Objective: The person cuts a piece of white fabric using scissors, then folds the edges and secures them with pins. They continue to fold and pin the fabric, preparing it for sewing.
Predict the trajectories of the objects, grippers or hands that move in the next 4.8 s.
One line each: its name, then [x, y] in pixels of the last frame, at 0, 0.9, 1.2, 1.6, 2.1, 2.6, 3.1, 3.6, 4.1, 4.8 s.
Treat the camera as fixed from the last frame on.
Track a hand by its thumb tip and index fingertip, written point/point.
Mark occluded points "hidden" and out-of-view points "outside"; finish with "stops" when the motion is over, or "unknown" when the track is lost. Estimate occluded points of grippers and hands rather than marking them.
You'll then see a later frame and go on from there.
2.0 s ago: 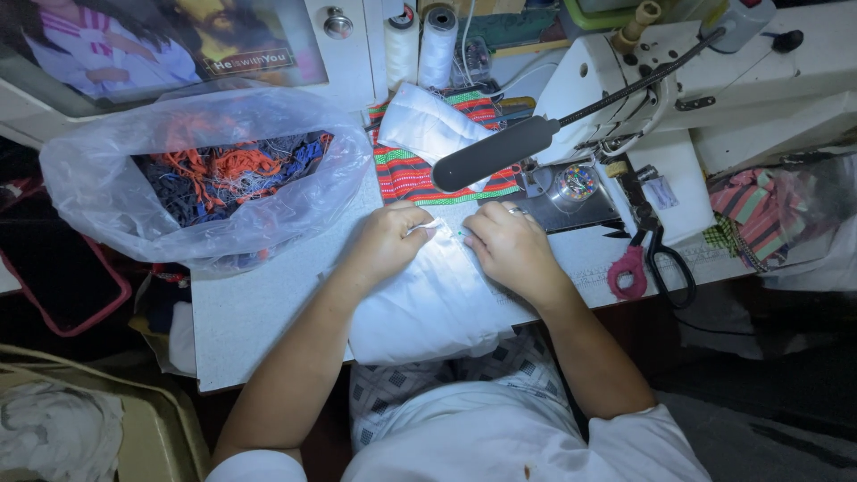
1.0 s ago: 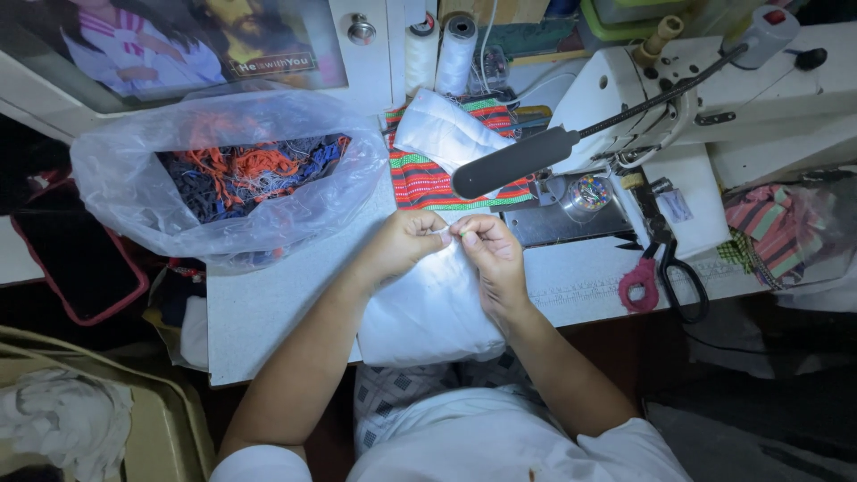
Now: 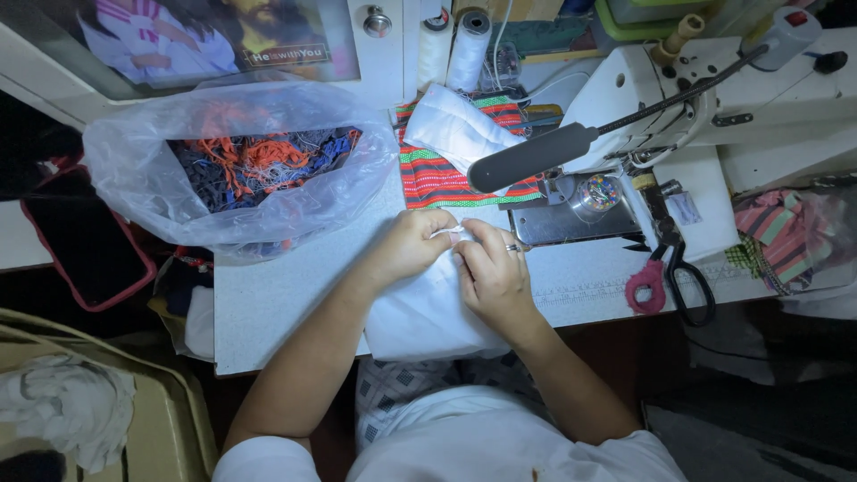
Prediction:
long white fabric piece: [431, 303] [438, 300] [440, 299] [441, 299] [439, 302] [440, 302] [443, 307] [443, 318] [442, 325] [426, 315]
green-headed sewing pin: hidden [468, 250] [472, 250] [466, 260] [461, 268] [472, 255] hidden hidden hidden hidden
left hand: [453, 238]/[461, 239] [450, 238]/[460, 232] [449, 255]/[463, 248] [453, 264]/[460, 257] [457, 272]/[459, 259] [452, 263]/[464, 255] [390, 286]/[387, 251] [383, 311]/[379, 297] [377, 340]/[383, 313] [351, 271]/[364, 286]
right hand: [457, 253]/[459, 253] [479, 239]/[473, 247] [484, 242]/[481, 246] [473, 256]/[474, 259] [461, 268]/[467, 272] [485, 238]/[473, 222] [479, 251]/[488, 234] [481, 265]/[501, 274] [484, 284]/[502, 295] [496, 249]/[509, 259]

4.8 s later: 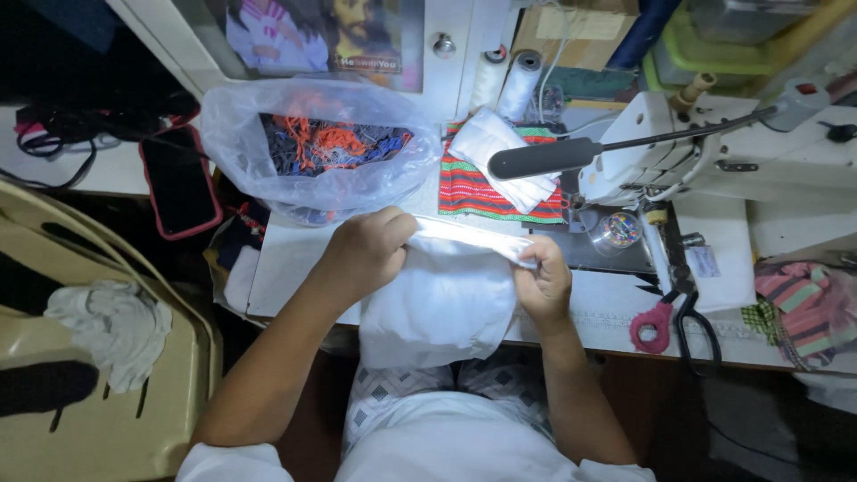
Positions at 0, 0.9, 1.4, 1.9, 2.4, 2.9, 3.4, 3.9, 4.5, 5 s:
left hand: [383, 238]/[391, 251] [434, 216]/[434, 184] [440, 220]/[450, 208] [440, 222]/[443, 193] [428, 213]/[440, 213] [450, 224]/[442, 223] [439, 232]/[439, 229] [440, 234]/[429, 231] [435, 240]/[435, 229] [435, 231]/[433, 232]
right hand: [514, 249]/[524, 259] [477, 217]/[466, 215] [472, 223]/[466, 208] [472, 225]/[477, 217] [463, 269]/[460, 262] [465, 266]/[464, 263] [479, 254]/[475, 249] [477, 256]/[476, 258] stops

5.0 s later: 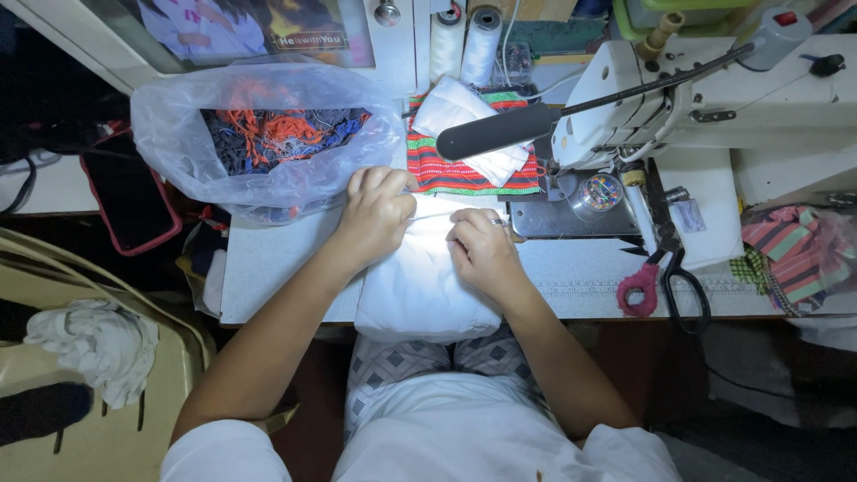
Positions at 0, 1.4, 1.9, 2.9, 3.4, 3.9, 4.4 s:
long white fabric piece: [428, 274] [429, 275] [428, 274] [441, 274] [441, 277] [450, 283] [449, 282]
left hand: [407, 218]/[404, 220] [399, 215]/[409, 224] [408, 215]/[412, 218] [410, 233]/[407, 240] [409, 233]/[393, 243] [417, 280]/[408, 275] [406, 260]/[397, 261]
right hand: [453, 242]/[452, 244] [455, 238]/[453, 238] [456, 215]/[454, 215] [497, 241]/[507, 248] [498, 245]/[511, 255] stops

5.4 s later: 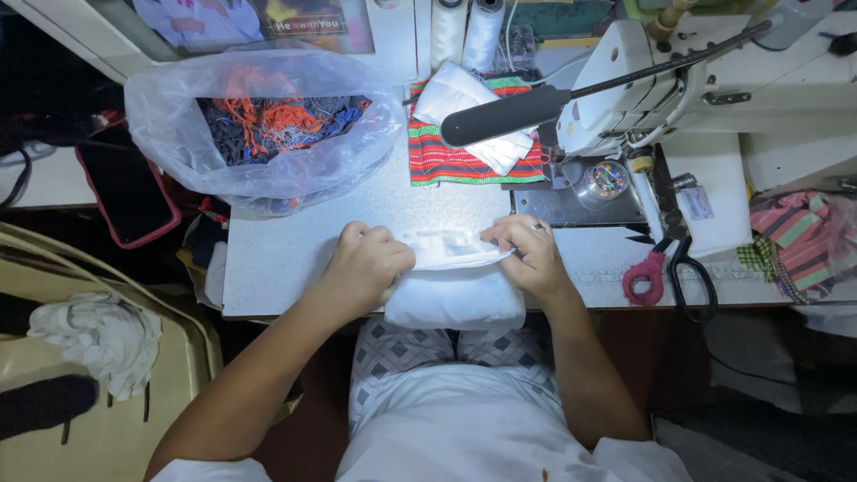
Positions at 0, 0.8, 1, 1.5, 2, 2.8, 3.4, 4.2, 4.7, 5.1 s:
long white fabric piece: [453, 278] [421, 285] [423, 286] [421, 288] [420, 288] [427, 288] [451, 277] [461, 266] stops
left hand: [397, 263]/[400, 274] [392, 255]/[396, 260] [390, 258]/[397, 261] [394, 251]/[399, 251] [395, 253]/[400, 249] [395, 251]/[393, 246] [414, 217]/[422, 217] [423, 208]/[432, 204] stops
right hand: [495, 241]/[502, 255] [425, 264]/[415, 242] [420, 251]/[416, 236] [426, 245]/[427, 242] [428, 245]/[429, 244] [428, 244]/[425, 244] [505, 226]/[505, 222] [626, 177]/[640, 176] [620, 181]/[641, 173] [627, 171]/[632, 162]

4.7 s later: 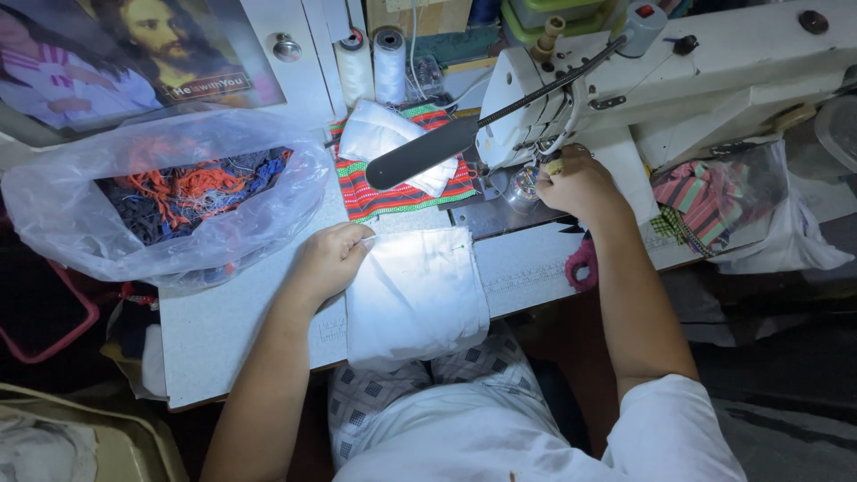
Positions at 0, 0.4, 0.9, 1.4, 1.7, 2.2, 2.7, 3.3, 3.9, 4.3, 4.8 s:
long white fabric piece: [415, 295] [415, 293] [412, 294] [410, 300] [410, 302] [407, 300] [410, 306] [408, 305] [410, 309] [444, 304] [415, 315]
dark-headed sewing pin: hidden hidden hidden [394, 242] [391, 245] [385, 246] [388, 252] [386, 259] hidden hidden hidden
left hand: [363, 245]/[374, 241] [364, 246]/[373, 238] [365, 243]/[373, 241] [362, 251]/[373, 244] [363, 252]/[373, 242] [364, 250]/[374, 243] [364, 252]/[379, 246] [367, 260]/[383, 257] [355, 254]/[355, 201] [433, 397]/[426, 335] [218, 407]/[212, 382]
right hand: [541, 184]/[558, 173] [545, 175]/[547, 165] [561, 177]/[568, 190] [398, 243]/[405, 251] [395, 246]/[401, 253] [391, 246]/[399, 250] [394, 251]/[402, 255] [391, 257]/[397, 260] [393, 263]/[394, 255] [440, 263]/[435, 254] [543, 224]/[562, 235]

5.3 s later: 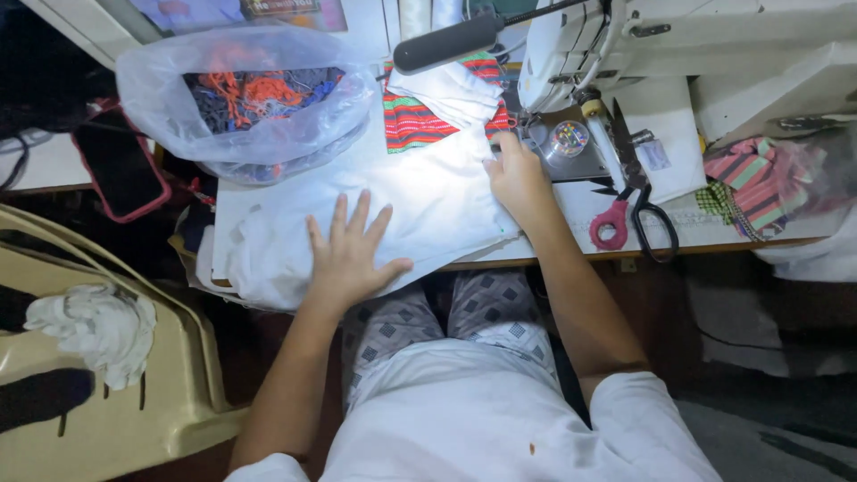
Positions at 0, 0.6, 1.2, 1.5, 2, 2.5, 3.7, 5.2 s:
long white fabric piece: [375, 221] [370, 225] [369, 230] [374, 227] [355, 227] [344, 226] [369, 220] [382, 211]
left hand: [413, 265]/[388, 212] [321, 280]/[296, 257] [300, 288]/[288, 287] [285, 278]/[284, 280] [243, 248]/[211, 243] [243, 205]/[240, 224] [269, 207]/[260, 193] [270, 171]/[294, 163]
right hand: [489, 162]/[494, 141] [424, 211]/[433, 174] [427, 223]/[432, 177] [329, 281]/[303, 229] [335, 172]/[318, 175] [345, 154]/[329, 163] [338, 235]/[315, 212] [278, 251]/[289, 259]

